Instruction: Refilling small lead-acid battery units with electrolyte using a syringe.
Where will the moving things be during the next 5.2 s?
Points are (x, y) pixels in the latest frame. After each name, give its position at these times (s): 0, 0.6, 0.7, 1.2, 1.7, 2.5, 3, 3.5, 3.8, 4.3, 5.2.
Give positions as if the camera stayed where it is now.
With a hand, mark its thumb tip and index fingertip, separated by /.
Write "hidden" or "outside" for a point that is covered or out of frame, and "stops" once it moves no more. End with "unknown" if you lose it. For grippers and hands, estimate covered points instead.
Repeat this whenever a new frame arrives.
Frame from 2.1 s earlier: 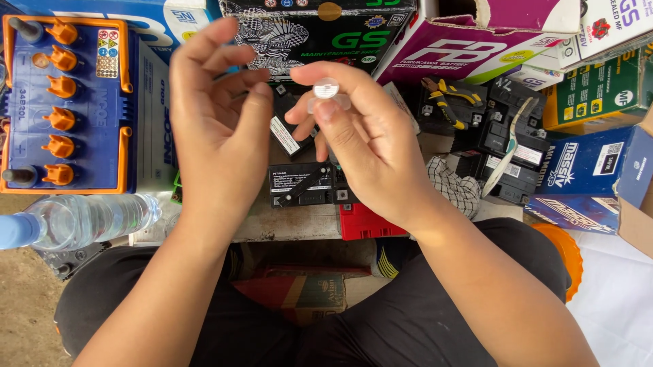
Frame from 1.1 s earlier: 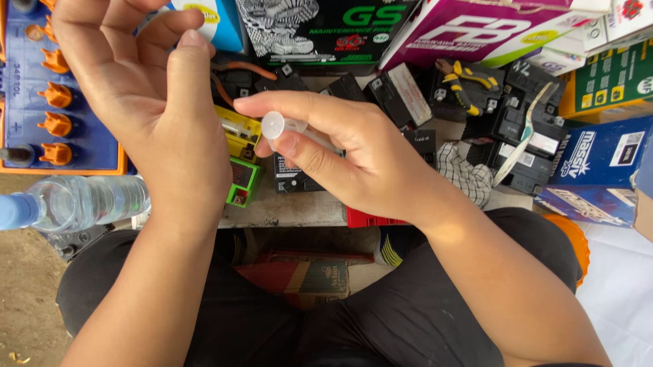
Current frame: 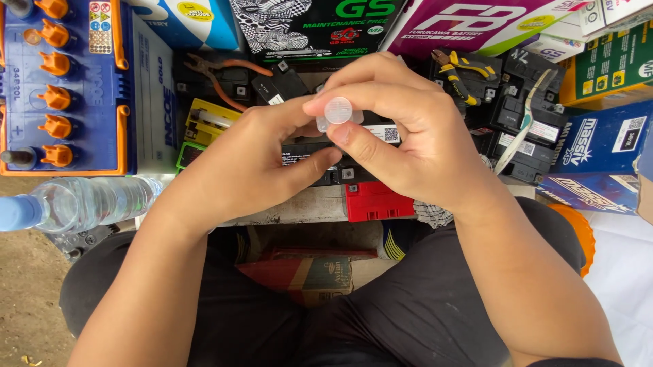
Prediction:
clear plastic syringe with green needle hub: (337, 122) (314, 114) (314, 113) (312, 107) (305, 115) (369, 120) (410, 155) (399, 159) (392, 173) (399, 174) (405, 60)
left hand: (326, 163)/(346, 123) (322, 156)/(325, 141) (322, 154)/(327, 140) (322, 152)/(321, 142) (318, 147)/(330, 116) (349, 144)/(360, 113) (343, 124)/(371, 84) (321, 122)/(359, 79) (320, 126)/(361, 85) (317, 130)/(357, 90) (332, 104)/(347, 69)
right hand: (330, 130)/(314, 108) (308, 119)/(292, 100) (309, 116)/(292, 97) (307, 113)/(287, 93) (343, 160)/(329, 95) (353, 157)/(358, 119) (374, 172)/(382, 145) (378, 176)/(364, 156) (374, 186)/(356, 170) (378, 184)/(361, 167) (373, 123)/(372, 67)

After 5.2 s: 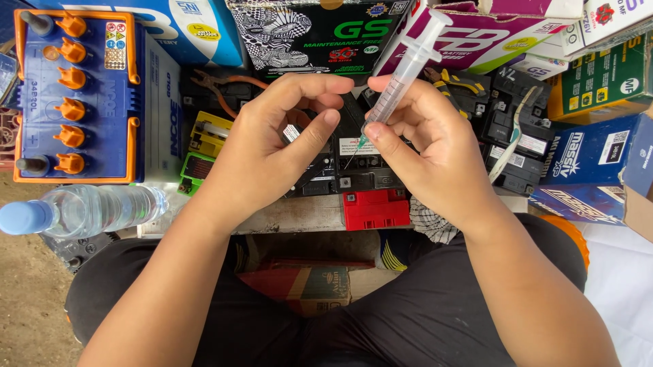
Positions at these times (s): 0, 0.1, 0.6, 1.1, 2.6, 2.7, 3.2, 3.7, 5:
clear plastic syringe with green needle hub: (402, 79) (401, 74) (415, 63) (387, 74) (358, 106) (357, 105) (351, 101) (375, 116) (371, 162)
left hand: (333, 118)/(348, 86) (333, 116)/(346, 84) (332, 114)/(343, 82) (333, 114)/(343, 83) (348, 127)/(353, 103) (348, 127)/(352, 101) (346, 121)/(349, 99) (361, 136)/(373, 111) (364, 187)/(383, 149)
right hand: (372, 136)/(371, 84) (371, 133)/(371, 81) (381, 119)/(383, 64) (363, 132)/(362, 78) (347, 155)/(339, 117) (346, 153)/(337, 113) (345, 153)/(336, 123) (353, 156)/(354, 118) (363, 188)/(360, 160)

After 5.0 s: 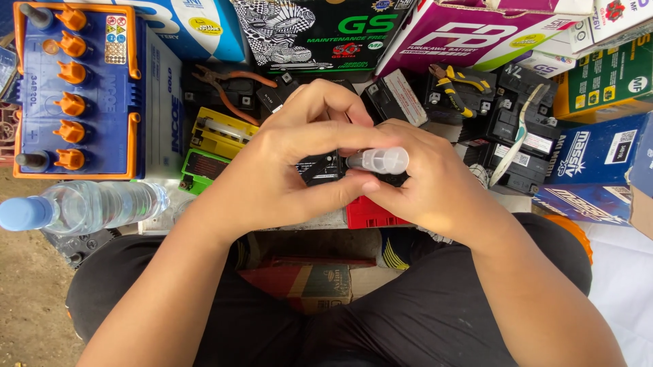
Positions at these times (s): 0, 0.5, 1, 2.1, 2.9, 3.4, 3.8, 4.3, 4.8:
clear plastic syringe with green needle hub: (373, 160) (355, 118) (360, 112) (384, 129) (389, 128) (394, 125) (396, 125) (401, 129) (448, 154)
left hand: (367, 185)/(386, 147) (351, 153)/(358, 109) (358, 145)/(365, 90) (370, 158)/(388, 126) (374, 155)/(389, 129) (374, 154)/(391, 126) (373, 153)/(391, 127) (373, 158)/(392, 128) (392, 177)/(416, 135)
right hand: (365, 186)/(363, 157) (390, 146)/(386, 100) (394, 135)/(394, 100) (387, 134)/(389, 116) (402, 120)/(409, 96) (410, 112)/(420, 84) (423, 102)/(438, 72) (447, 94)/(462, 58) (415, 187)/(482, 80)

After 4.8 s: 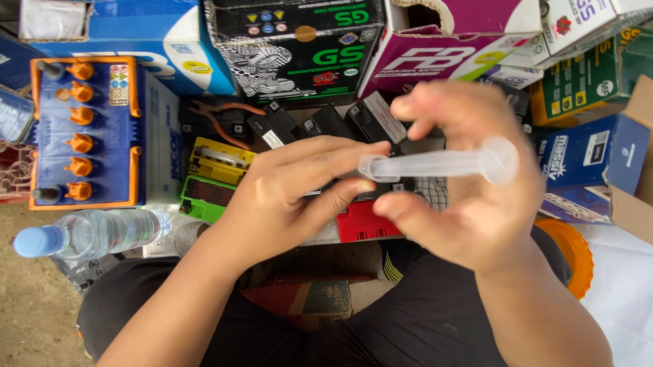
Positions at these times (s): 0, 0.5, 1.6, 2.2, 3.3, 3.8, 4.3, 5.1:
clear plastic syringe with green needle hub: (408, 165) (382, 197) (252, 286) (243, 278) (250, 270) (250, 272) (238, 266) (384, 139)
left hand: (364, 188)/(379, 150) (314, 226)/(300, 157) (270, 258)/(251, 275) (255, 250)/(242, 271) (261, 274)/(253, 267) (265, 269)/(250, 268) (259, 268)/(242, 253) (305, 258)/(255, 214)
right hand: (379, 195)/(423, 103) (347, 218)/(354, 190) (293, 312)/(275, 307) (285, 304)/(277, 297) (277, 286)/(275, 271) (268, 281)/(273, 269) (253, 278)/(247, 263) (433, 110)/(423, 83)

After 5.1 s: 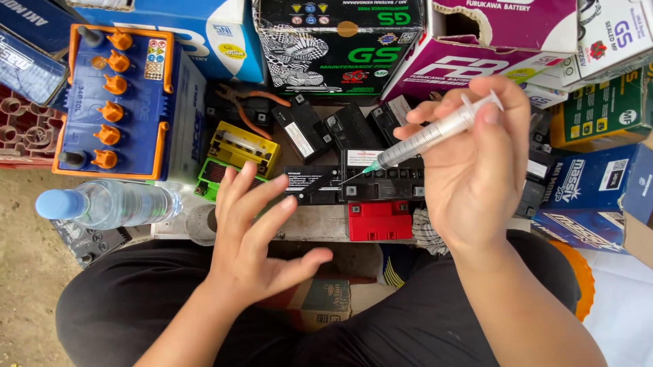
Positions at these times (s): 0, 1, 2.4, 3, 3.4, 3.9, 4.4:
clear plastic syringe with green needle hub: (431, 135) (419, 125) (383, 116) (379, 116) (380, 115) (384, 115) (430, 104)
left hand: (332, 247)/(292, 197) (323, 177)/(353, 140) (355, 206)/(344, 124) (357, 205)/(343, 125) (357, 205)/(345, 126) (356, 207)/(343, 126) (367, 211)/(336, 135)
right hand: (485, 110)/(477, 84) (452, 103)/(453, 77) (408, 95)/(376, 83) (403, 94)/(369, 95) (405, 93)/(372, 98) (414, 93)/(373, 99) (504, 84)/(430, 89)

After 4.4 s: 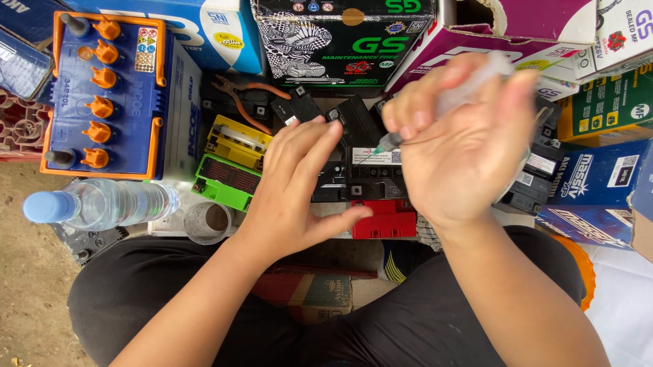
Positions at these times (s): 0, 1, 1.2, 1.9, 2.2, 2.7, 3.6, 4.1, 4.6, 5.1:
clear plastic syringe with green needle hub: (449, 102) (199, 246) (205, 237) (388, 130) (473, 132) (447, 145) (418, 163) (399, 189) (403, 186) (395, 192)
left hand: (373, 211)/(341, 132) (330, 184)/(287, 180) (347, 211)/(326, 198) (368, 271)/(364, 272) (369, 275)/(357, 254) (369, 276)/(353, 257) (364, 266)/(352, 254) (359, 224)/(341, 224) (359, 210)/(337, 216) (355, 206)/(334, 210)
right hand: (535, 81)/(449, 85) (227, 239)/(197, 236) (224, 230)/(205, 220) (441, 109)/(430, 55) (543, 122)/(528, 78) (487, 145)/(470, 109) (437, 168)/(422, 139) (403, 194)/(400, 177) (406, 190)/(402, 174) (392, 198)/(388, 181)

